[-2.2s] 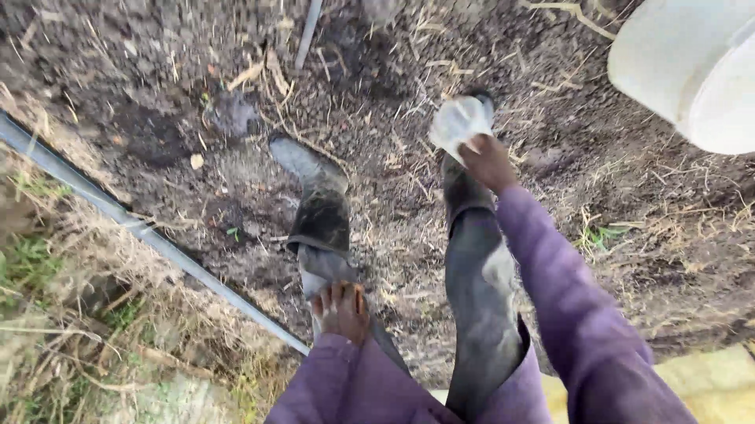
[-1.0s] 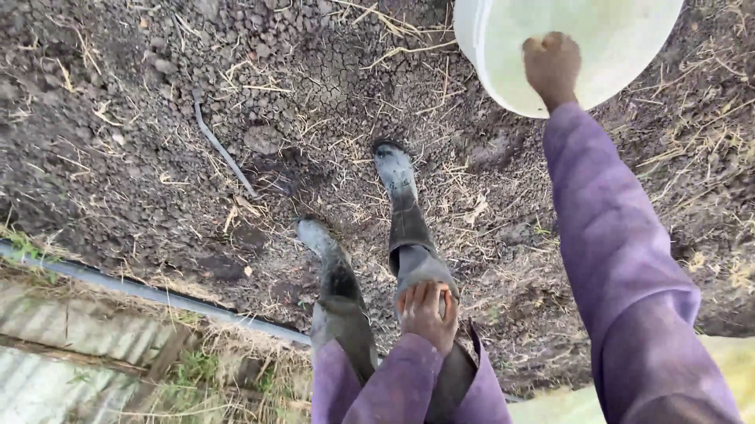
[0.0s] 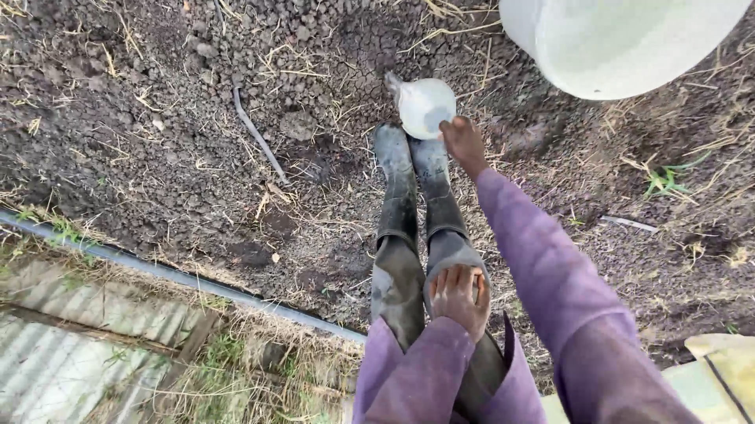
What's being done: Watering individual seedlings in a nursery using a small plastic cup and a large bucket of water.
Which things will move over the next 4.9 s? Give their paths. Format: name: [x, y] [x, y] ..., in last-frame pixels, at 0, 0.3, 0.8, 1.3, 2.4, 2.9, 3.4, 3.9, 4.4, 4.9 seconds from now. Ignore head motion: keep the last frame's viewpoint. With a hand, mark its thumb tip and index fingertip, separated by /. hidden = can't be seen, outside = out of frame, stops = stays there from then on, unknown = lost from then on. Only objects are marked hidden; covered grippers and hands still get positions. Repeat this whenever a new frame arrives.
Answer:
large white plastic bucket: [613, 35] [613, 35] [613, 35] [613, 35] [613, 35] [613, 35] [613, 35] [613, 35] [613, 35] [611, 5]
small translucent plastic cup: [426, 107] [411, 105] [441, 112] [399, 12] outside outside outside outside [619, 21] [557, 40]
left hand: [481, 278]/[477, 276] [466, 278]/[463, 274] [463, 280]/[460, 276] [455, 279]/[454, 267] [592, 232]/[596, 226] [623, 208]/[625, 201] [619, 209]/[623, 206] [601, 219]/[596, 215] [604, 164]/[579, 172] outside
right hand: [441, 134]/[441, 133] [427, 122]/[433, 124] [458, 137]/[458, 136] [394, 57]/[395, 47] outside unknown

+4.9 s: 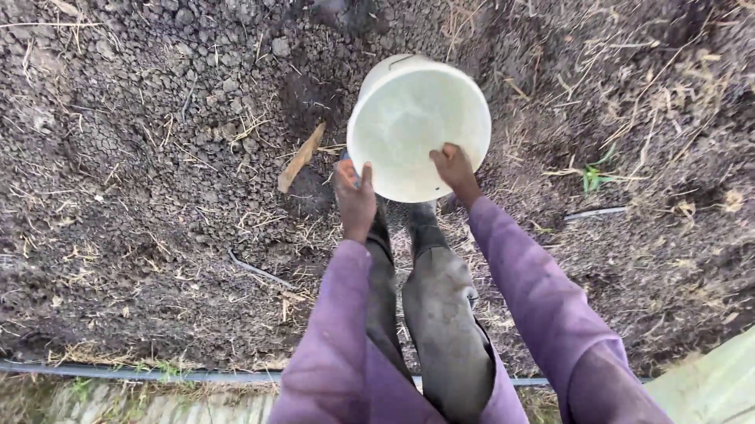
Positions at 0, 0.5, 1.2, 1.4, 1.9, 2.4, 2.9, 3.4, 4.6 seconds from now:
large white plastic bucket: [419, 127] [416, 131] [419, 115] [418, 116] [402, 109] [400, 107] [402, 115] [406, 134] hidden
small translucent plastic cup: [408, 147] [514, 161] outside outside outside outside outside hidden hidden
left hand: [370, 157]/[351, 161] [384, 154]/[372, 159] [472, 84]/[440, 79] [471, 75]/[436, 65] [463, 72]/[429, 53] [480, 45]/[453, 71] [450, 142]/[445, 146] [467, 168]/[467, 192] unknown
right hand: [428, 153]/[440, 166] [548, 171]/[530, 178] outside outside outside outside outside unknown

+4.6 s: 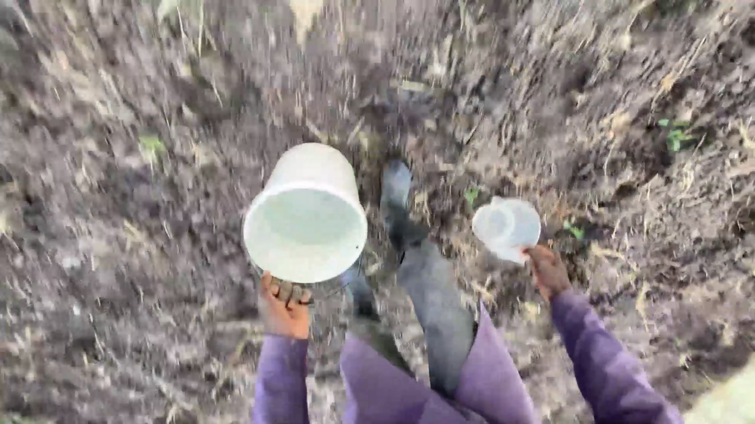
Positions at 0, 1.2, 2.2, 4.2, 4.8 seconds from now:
large white plastic bucket: [306, 214] outside outside [310, 32] outside
small translucent plastic cup: [506, 227] hidden outside outside outside
left hand: [261, 265]/[271, 283] [240, 41]/[265, 62] outside/[258, 3] [228, 90]/[220, 73] [231, 0]/[259, 28]
right hand: [528, 241]/[514, 239] [327, 24]/[327, 47] outside outside outside

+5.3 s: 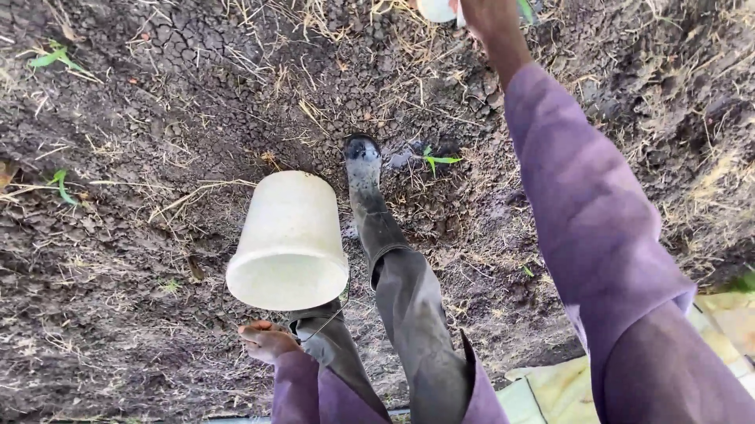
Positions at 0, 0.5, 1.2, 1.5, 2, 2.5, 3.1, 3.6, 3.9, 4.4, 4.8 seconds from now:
large white plastic bucket: [289, 241] [287, 237] [288, 243] [268, 261] [268, 263] [265, 256] [274, 249] [259, 263] [260, 272] [266, 297] [257, 310]
small translucent plastic cup: hidden hidden hidden hidden hidden [297, 287] [361, 69] [324, 143] [316, 164] [278, 169] [256, 209]
left hand: [240, 332]/[256, 325] [252, 341]/[264, 344] [263, 336]/[281, 329] [249, 345]/[276, 342] [254, 341]/[282, 341] [259, 342]/[285, 341] [262, 339]/[286, 333] [255, 336]/[283, 342] [275, 340]/[295, 353] [288, 343]/[304, 351] [286, 348]/[300, 355]

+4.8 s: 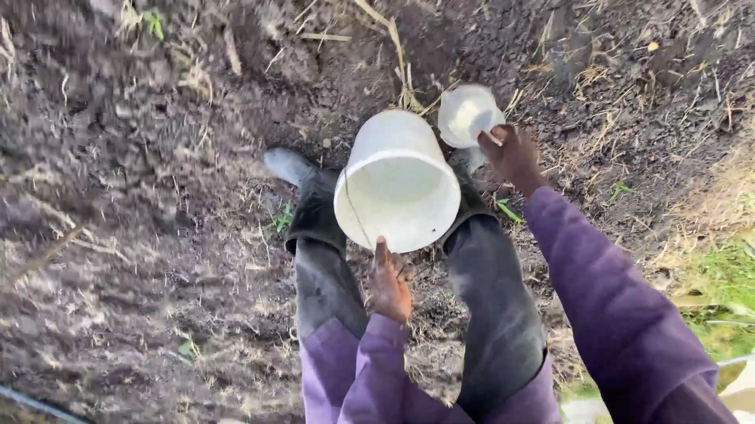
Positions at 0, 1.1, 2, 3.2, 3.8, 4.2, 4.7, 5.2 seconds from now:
large white plastic bucket: [396, 183] [223, 182] [218, 174] [11, 263] outside outside outside outside
small translucent plastic cup: [468, 115] [264, 140] hidden outside [71, 8] [42, 14] outside outside
left hand: [378, 240]/[394, 257] [267, 242]/[275, 256] [272, 243]/[283, 267] [69, 298]/[77, 290] [15, 289]/[4, 298] outside outside outside
right hand: [482, 126]/[491, 131] [263, 164]/[304, 184] [320, 137]/[337, 147] outside [89, 30]/[106, 26] [43, 21]/[78, 21] outside outside

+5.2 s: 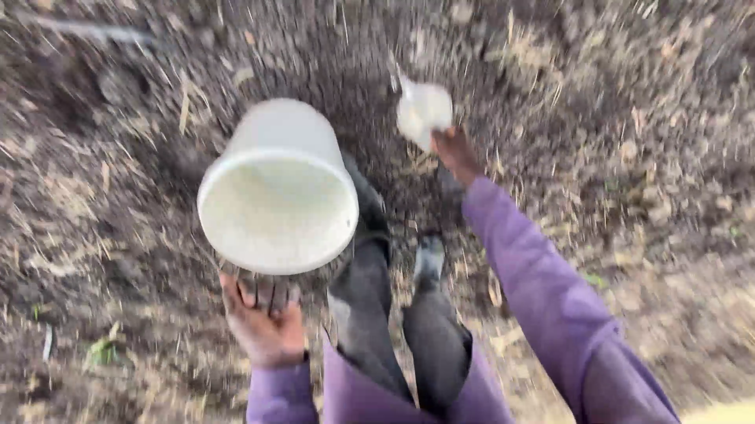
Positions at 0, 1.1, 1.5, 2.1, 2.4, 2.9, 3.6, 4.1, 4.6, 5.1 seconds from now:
large white plastic bucket: [278, 188] [219, 51] outside outside outside outside outside stops
small translucent plastic cup: [423, 113] outside outside hidden hidden hidden outside outside outside outside
left hand: [223, 268]/[244, 296] [213, 150]/[233, 172] [243, 45]/[265, 56] outside outside outside outside [215, 11]/[201, 21] outside/[157, 10] outside
right hand: [431, 117]/[431, 129] outside outside outside outside outside outside outside outside outside

